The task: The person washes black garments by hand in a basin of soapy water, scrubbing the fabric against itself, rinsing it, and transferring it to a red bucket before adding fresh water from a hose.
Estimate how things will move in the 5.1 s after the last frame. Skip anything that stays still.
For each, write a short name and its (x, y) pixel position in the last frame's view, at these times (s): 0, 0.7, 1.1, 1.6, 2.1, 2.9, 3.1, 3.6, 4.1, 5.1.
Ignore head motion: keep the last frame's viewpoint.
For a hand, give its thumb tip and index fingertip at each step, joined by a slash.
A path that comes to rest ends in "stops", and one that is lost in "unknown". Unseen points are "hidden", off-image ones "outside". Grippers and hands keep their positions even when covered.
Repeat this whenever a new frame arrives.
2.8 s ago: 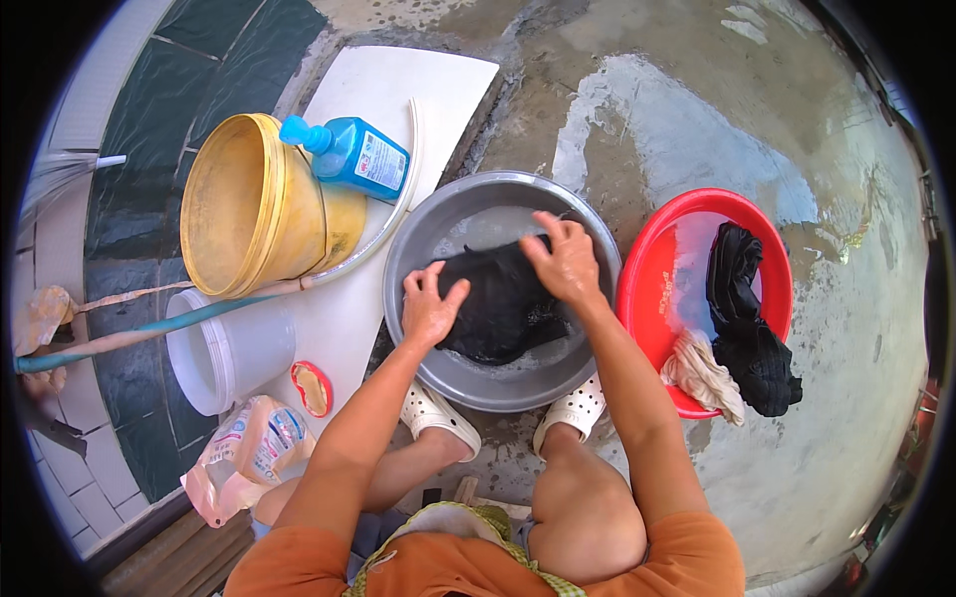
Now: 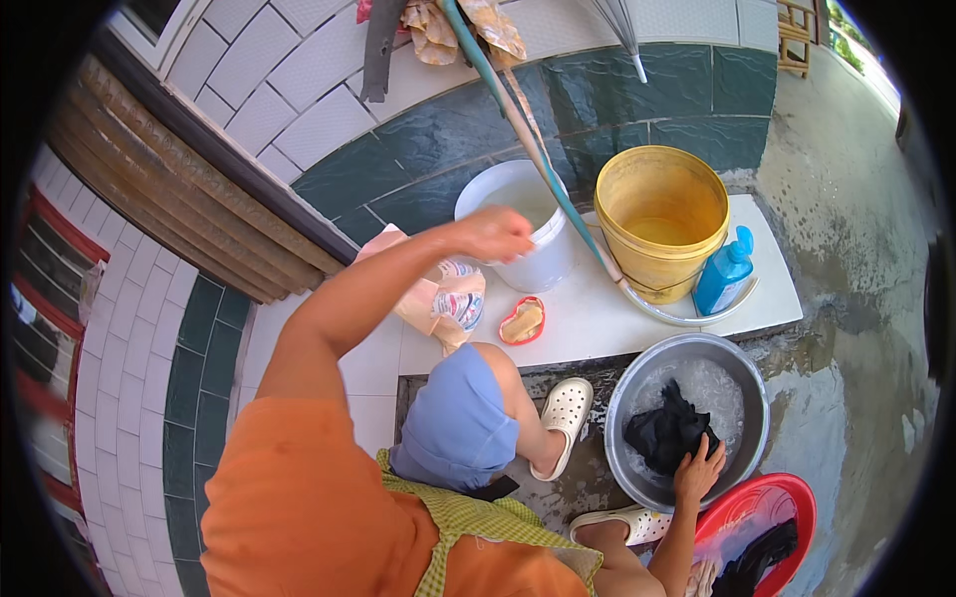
wet black garment: (671, 433) (668, 434) (666, 430) (670, 429) (671, 435) (685, 436) (678, 439) (689, 434) (705, 440) (685, 428)
left hand: (530, 259)/(521, 263) (451, 301)/(447, 303) (437, 299)/(434, 299) (437, 254)/(427, 263) (688, 419)/(690, 417) (676, 438)/(692, 430) (649, 432)/(674, 414) (693, 398)/(698, 404) (688, 402)/(694, 420) (692, 382)/(695, 391)
right hand: (690, 456)/(708, 435) (683, 466)/(701, 438) (681, 463)/(699, 437) (692, 451)/(710, 433) (700, 438)/(716, 430) (652, 471)/(655, 460) (659, 467)/(668, 458) (711, 456)/(715, 447) (691, 406)/(688, 416) (736, 390)/(735, 395)

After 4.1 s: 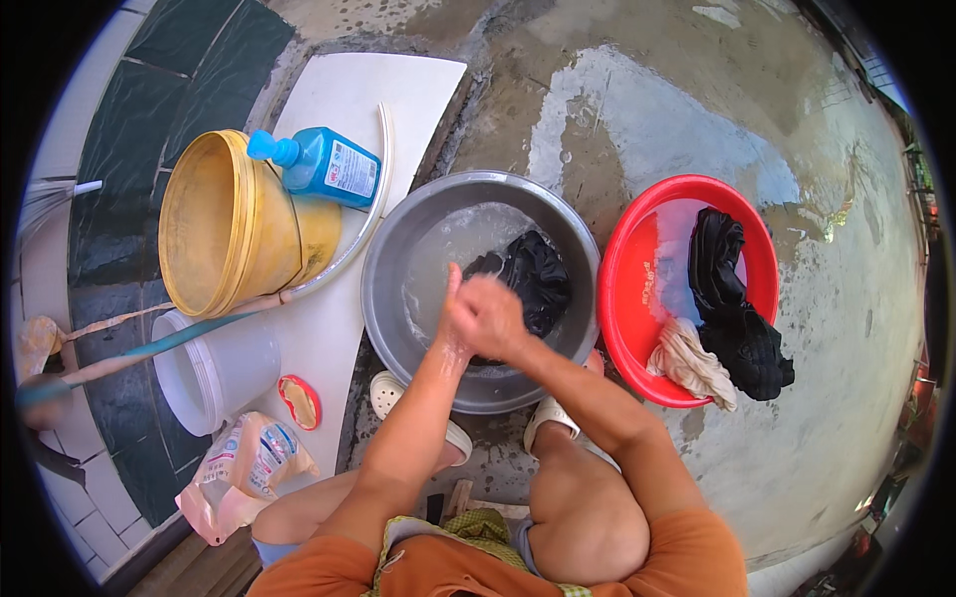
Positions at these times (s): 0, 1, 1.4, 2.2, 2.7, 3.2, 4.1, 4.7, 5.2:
wet black garment: (526, 284) (496, 299) (491, 302) (481, 300) (501, 291) (500, 327) (499, 304) (497, 287) (501, 313)
left hand: (469, 276)/(497, 276) (446, 262)/(462, 259) (435, 257)/(462, 254) (454, 265)/(432, 259) (438, 258)/(468, 245) (462, 293)/(483, 288) (497, 308)/(495, 282) (490, 322)/(483, 304) (487, 279)/(480, 264)
right hand: (463, 294)/(475, 301) (490, 212)/(499, 211) (450, 344)/(451, 326) (484, 259)/(499, 219) (420, 349)/(431, 337) (476, 266)/(489, 270) (513, 322)/(505, 293) (506, 323)/(506, 293) (504, 267)/(500, 247)

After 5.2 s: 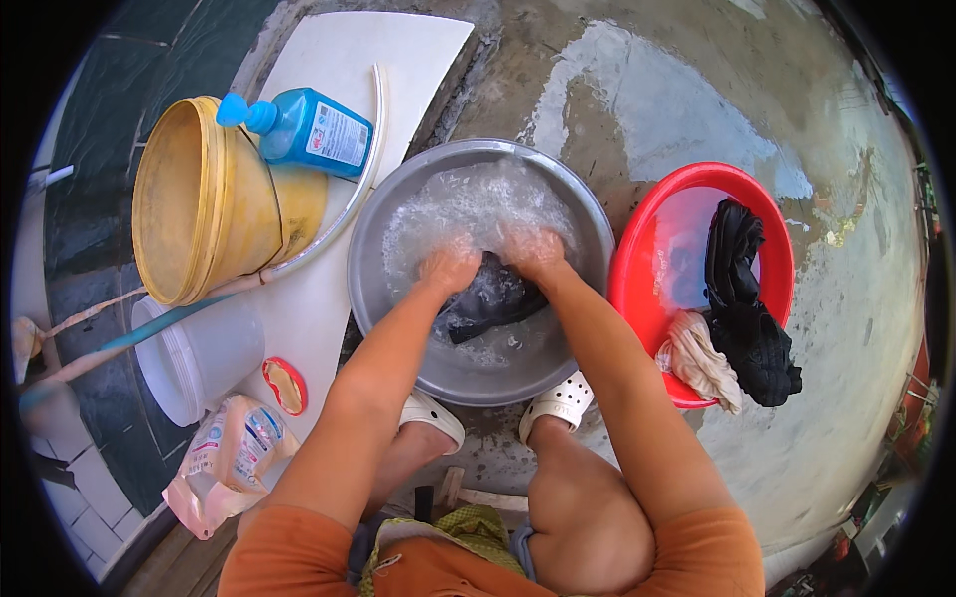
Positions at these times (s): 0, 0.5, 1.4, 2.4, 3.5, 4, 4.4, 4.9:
wet black garment: (491, 296) (488, 270) (447, 303) (494, 284) (468, 298) (516, 289) (478, 280) (506, 292)
left hand: (476, 259)/(469, 242) (479, 318)/(480, 280) (235, 73)/(243, 68) (421, 180)/(419, 158) (403, 252)/(434, 243) (437, 266)/(461, 259) (419, 238)/(463, 241) (459, 245)/(482, 243)
right hand: (496, 246)/(491, 224) (486, 310)/(485, 264) (325, 131)/(309, 159) (486, 260)/(485, 279) (455, 299)/(456, 288) (409, 305)/(421, 291) (479, 215)/(494, 188) (452, 230)/(458, 234)

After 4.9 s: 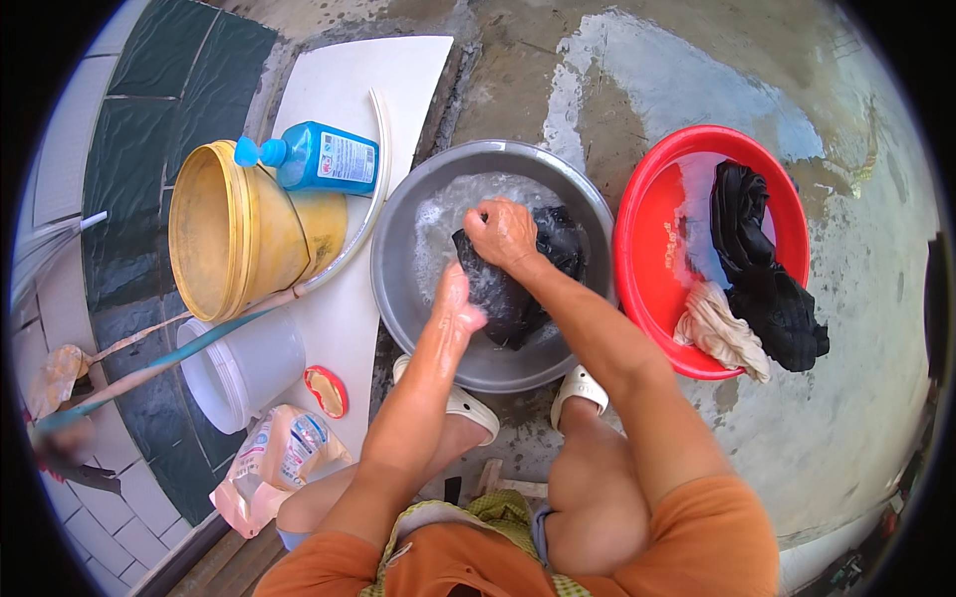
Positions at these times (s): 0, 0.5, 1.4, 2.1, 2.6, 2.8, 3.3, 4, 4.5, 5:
wet black garment: (512, 281) (488, 267) (527, 267) (518, 252) (507, 285) (503, 274) (505, 293) (498, 285) (468, 283) (484, 289)
left hand: (468, 244)/(490, 239) (430, 231)/(466, 228) (448, 257)/(474, 262) (445, 240)/(473, 239) (458, 239)/(475, 237) (416, 211)/(427, 212) (492, 286)/(508, 285) (445, 253)/(482, 249) (406, 252)/(387, 236) (423, 251)/(407, 240)
right hand: (456, 230)/(465, 233) (486, 195)/(499, 192) (441, 284)/(452, 278) (440, 301)/(447, 296) (476, 208)/(490, 203) (497, 218)/(507, 201) (482, 240)/(487, 220) (430, 330)/(444, 322) (527, 258)/(531, 246) (493, 292)/(505, 276)

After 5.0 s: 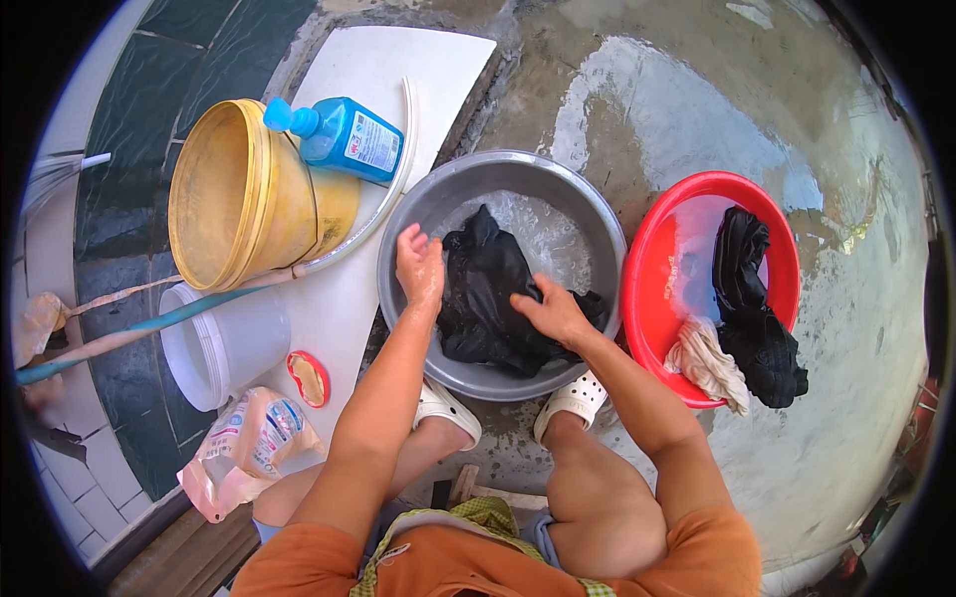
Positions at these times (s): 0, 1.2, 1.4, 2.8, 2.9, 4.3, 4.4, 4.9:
wet black garment: (499, 296) (514, 285) (508, 286) (516, 309) (508, 317) (521, 329) (523, 324) (494, 296)
left hand: (439, 248)/(424, 233) (441, 247)/(459, 243) (457, 246)/(449, 243) (471, 268)/(480, 264) (471, 271)/(482, 269) (515, 313)/(510, 289) (514, 286)/(514, 264) (496, 217)/(489, 213)
right hand: (506, 300)/(518, 285) (520, 229)/(537, 207) (519, 256)/(523, 227) (454, 271)/(465, 272) (464, 254)/(474, 259) (525, 297)/(525, 268) (523, 283)/(527, 262) (477, 296)/(480, 269)

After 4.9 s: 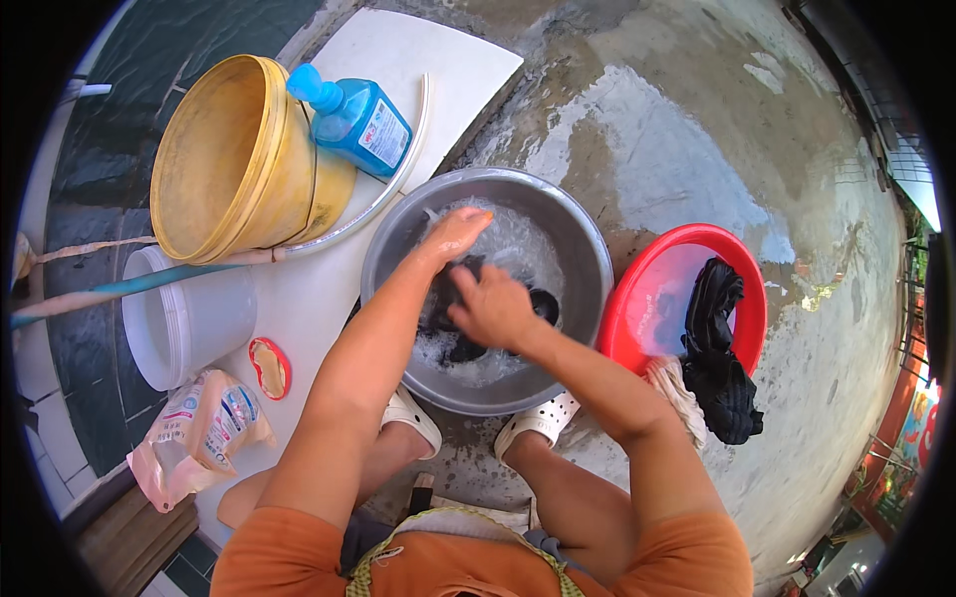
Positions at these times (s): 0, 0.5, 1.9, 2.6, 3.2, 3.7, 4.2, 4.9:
wet black garment: (475, 310) (469, 305) (493, 324) (473, 310) (491, 306) (497, 339) (490, 299) (496, 323)
left hand: (488, 232)/(479, 227) (482, 324)/(479, 309) (501, 255)/(487, 250) (493, 321)/(491, 308) (494, 297)/(475, 256) (491, 301)/(490, 272) (454, 281)/(443, 273) (482, 274)/(478, 262)
right hand: (459, 308)/(464, 282) (486, 313)/(497, 280) (500, 261)/(508, 243) (504, 335)/(495, 298) (520, 281)/(513, 259) (500, 301)/(512, 281) (538, 255)/(540, 250) (493, 265)/(498, 241)

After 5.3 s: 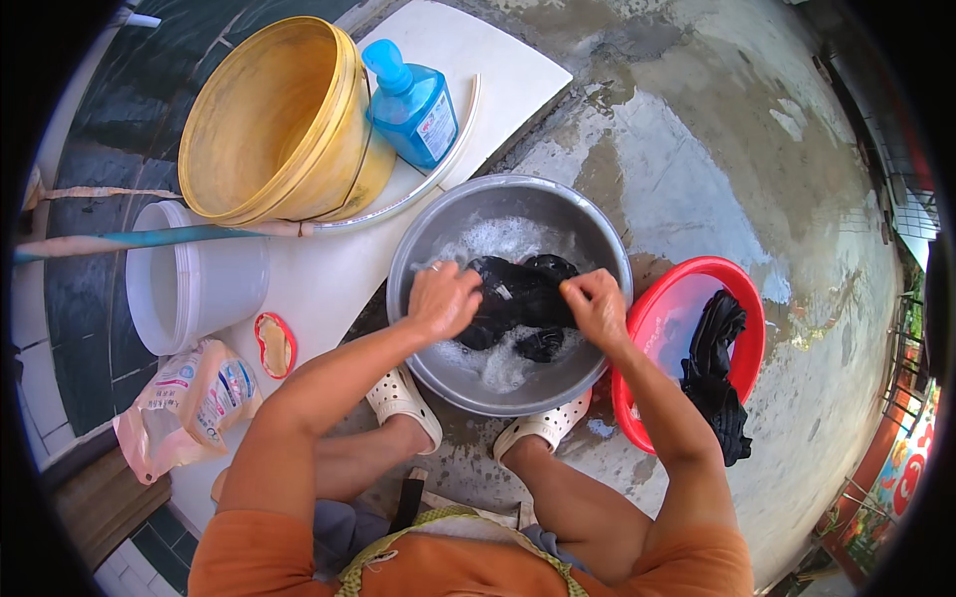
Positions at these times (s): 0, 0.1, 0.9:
left hand: (474, 299)/(473, 286) (498, 339)/(501, 322) (480, 289)/(469, 288)
right hand: (561, 291)/(564, 285) (529, 340)/(529, 320) (568, 271)/(560, 261)

